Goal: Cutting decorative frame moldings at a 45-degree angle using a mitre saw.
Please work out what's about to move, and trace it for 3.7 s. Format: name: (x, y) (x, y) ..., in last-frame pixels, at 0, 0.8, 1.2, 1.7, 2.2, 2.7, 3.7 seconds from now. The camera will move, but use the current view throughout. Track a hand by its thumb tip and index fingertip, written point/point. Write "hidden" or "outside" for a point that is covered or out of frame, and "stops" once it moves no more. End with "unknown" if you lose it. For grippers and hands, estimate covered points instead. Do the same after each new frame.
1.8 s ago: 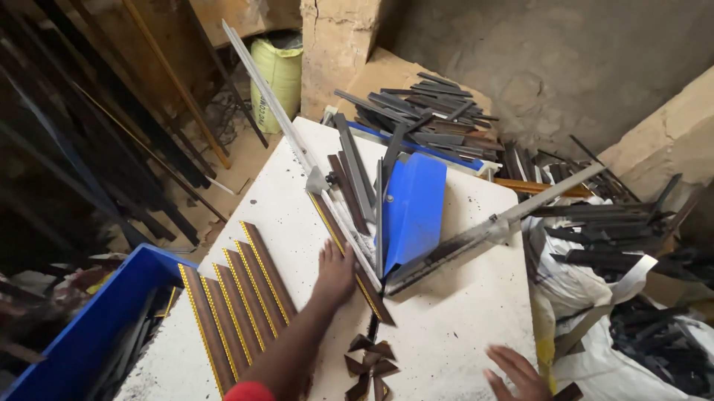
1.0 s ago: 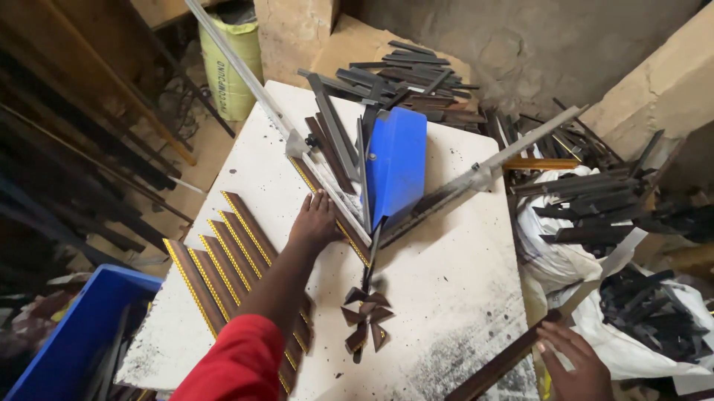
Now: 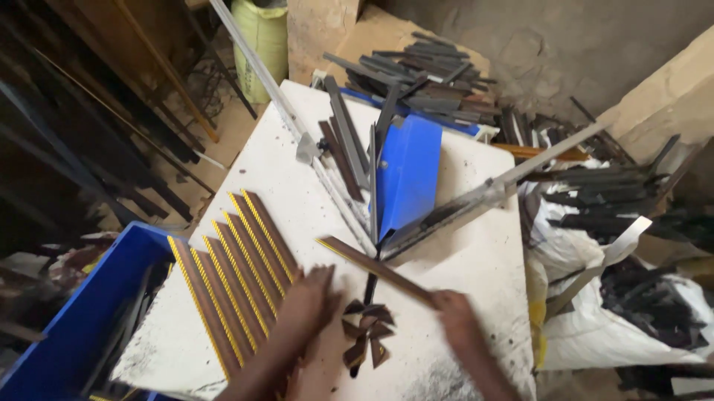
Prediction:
bunch of brown gold-trimmed molding pieces: (232, 292) (232, 292) (232, 292) (232, 292) (232, 292) (210, 313) hidden
short brown gold-trimmed molding: (279, 251) (281, 263) (281, 263) (281, 263) (281, 263) (273, 289) hidden
short brown gold-trimmed molding: (385, 273) (345, 227) (339, 227) (321, 233) (273, 259) (272, 296) hidden
left hand: (336, 295)/(328, 267) (352, 253)/(335, 207) (351, 248)/(336, 205) (345, 258)/(329, 217) (161, 334)/(148, 328) (189, 293)/(164, 278) outside
right hand: (440, 311)/(441, 294) (527, 355)/(530, 337) (568, 384)/(573, 363) (519, 359)/(522, 340) (300, 274)/(300, 258) (269, 312)/(275, 277) (276, 368)/(270, 340)

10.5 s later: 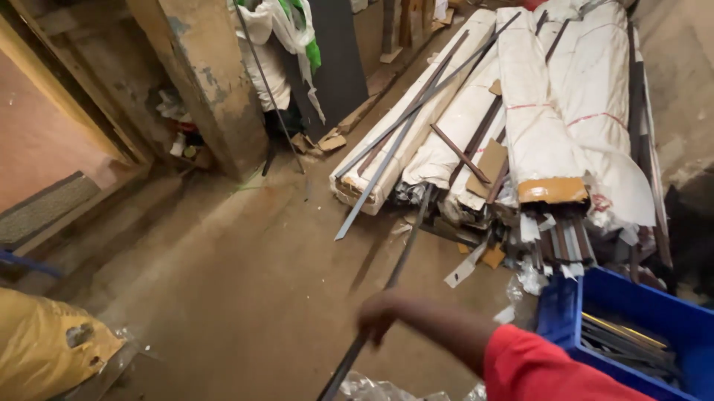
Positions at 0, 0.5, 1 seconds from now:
long brown gold-trimmed molding: (379, 306) (366, 272) (348, 227)
right hand: (384, 340)/(383, 333) (399, 289)/(400, 289) (474, 208)/(470, 207)

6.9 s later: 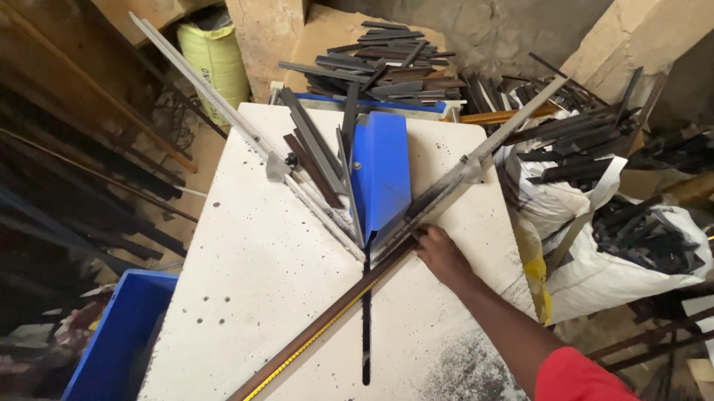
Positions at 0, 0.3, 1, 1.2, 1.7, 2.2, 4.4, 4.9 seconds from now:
long brown gold-trimmed molding: (324, 321) (324, 324) (308, 329) (307, 328) (305, 325) (286, 335) (296, 335) (306, 328)
right hand: (416, 252)/(416, 235) (400, 265)/(399, 244) (394, 262)/(389, 249) (395, 262)/(388, 249) (395, 256)/(391, 245) (392, 258)/(389, 244) (396, 257)/(408, 232) (398, 255)/(413, 224)

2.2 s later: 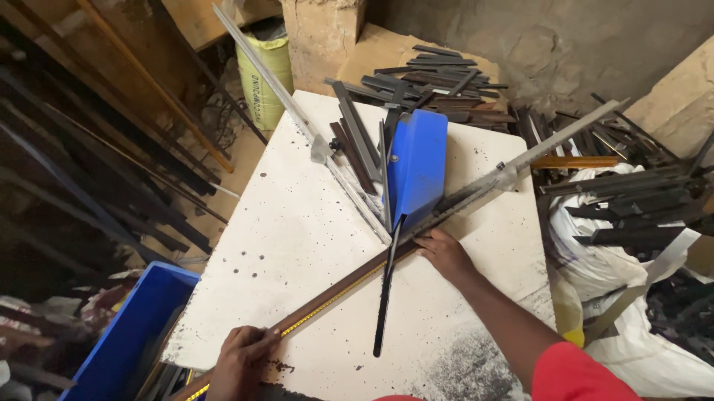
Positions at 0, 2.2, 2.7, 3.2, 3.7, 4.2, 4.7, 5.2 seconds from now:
long brown gold-trimmed molding: (312, 309) (319, 315) (330, 307) (312, 316) (292, 328) (249, 367) (322, 347) (326, 314)
short brown gold-trimmed molding: hidden hidden hidden hidden hidden (434, 289) (455, 304) (455, 304)
left hand: (273, 344)/(274, 340) (212, 395)/(213, 375) (278, 361)/(287, 329) (278, 350)/(288, 328) (279, 347)/(288, 329) (281, 356)/(288, 339) (341, 344)/(353, 323) (278, 375)/(279, 346)
right hand: (418, 254)/(417, 241) (422, 256)/(436, 234) (425, 254)/(442, 227) (416, 255)/(445, 221) (417, 252)/(445, 218) (427, 302)/(439, 273) (397, 312)/(390, 291) (431, 259)/(434, 243)

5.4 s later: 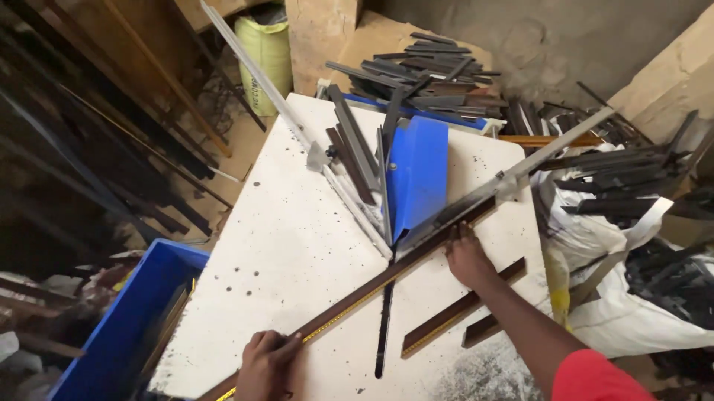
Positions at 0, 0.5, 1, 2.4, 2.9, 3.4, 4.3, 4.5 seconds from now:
long brown gold-trimmed molding: (335, 314) (319, 322) (305, 331) (341, 310) (315, 320) (285, 348) (352, 298) (348, 298)
short brown gold-trimmed molding: hidden hidden hidden hidden hidden (450, 294) (456, 309) (456, 309)
left hand: (286, 370)/(293, 336) (286, 360)/(297, 334) (286, 356)/(296, 333) (276, 361)/(278, 346) (280, 356)/(284, 342) (277, 365)/(283, 350) unknown
right hand: (443, 251)/(454, 236) (424, 257)/(455, 221) (423, 260)/(447, 222) (429, 258)/(457, 227) (427, 253)/(453, 216) (433, 306)/(442, 276) (431, 251)/(451, 226) (424, 255)/(453, 223)

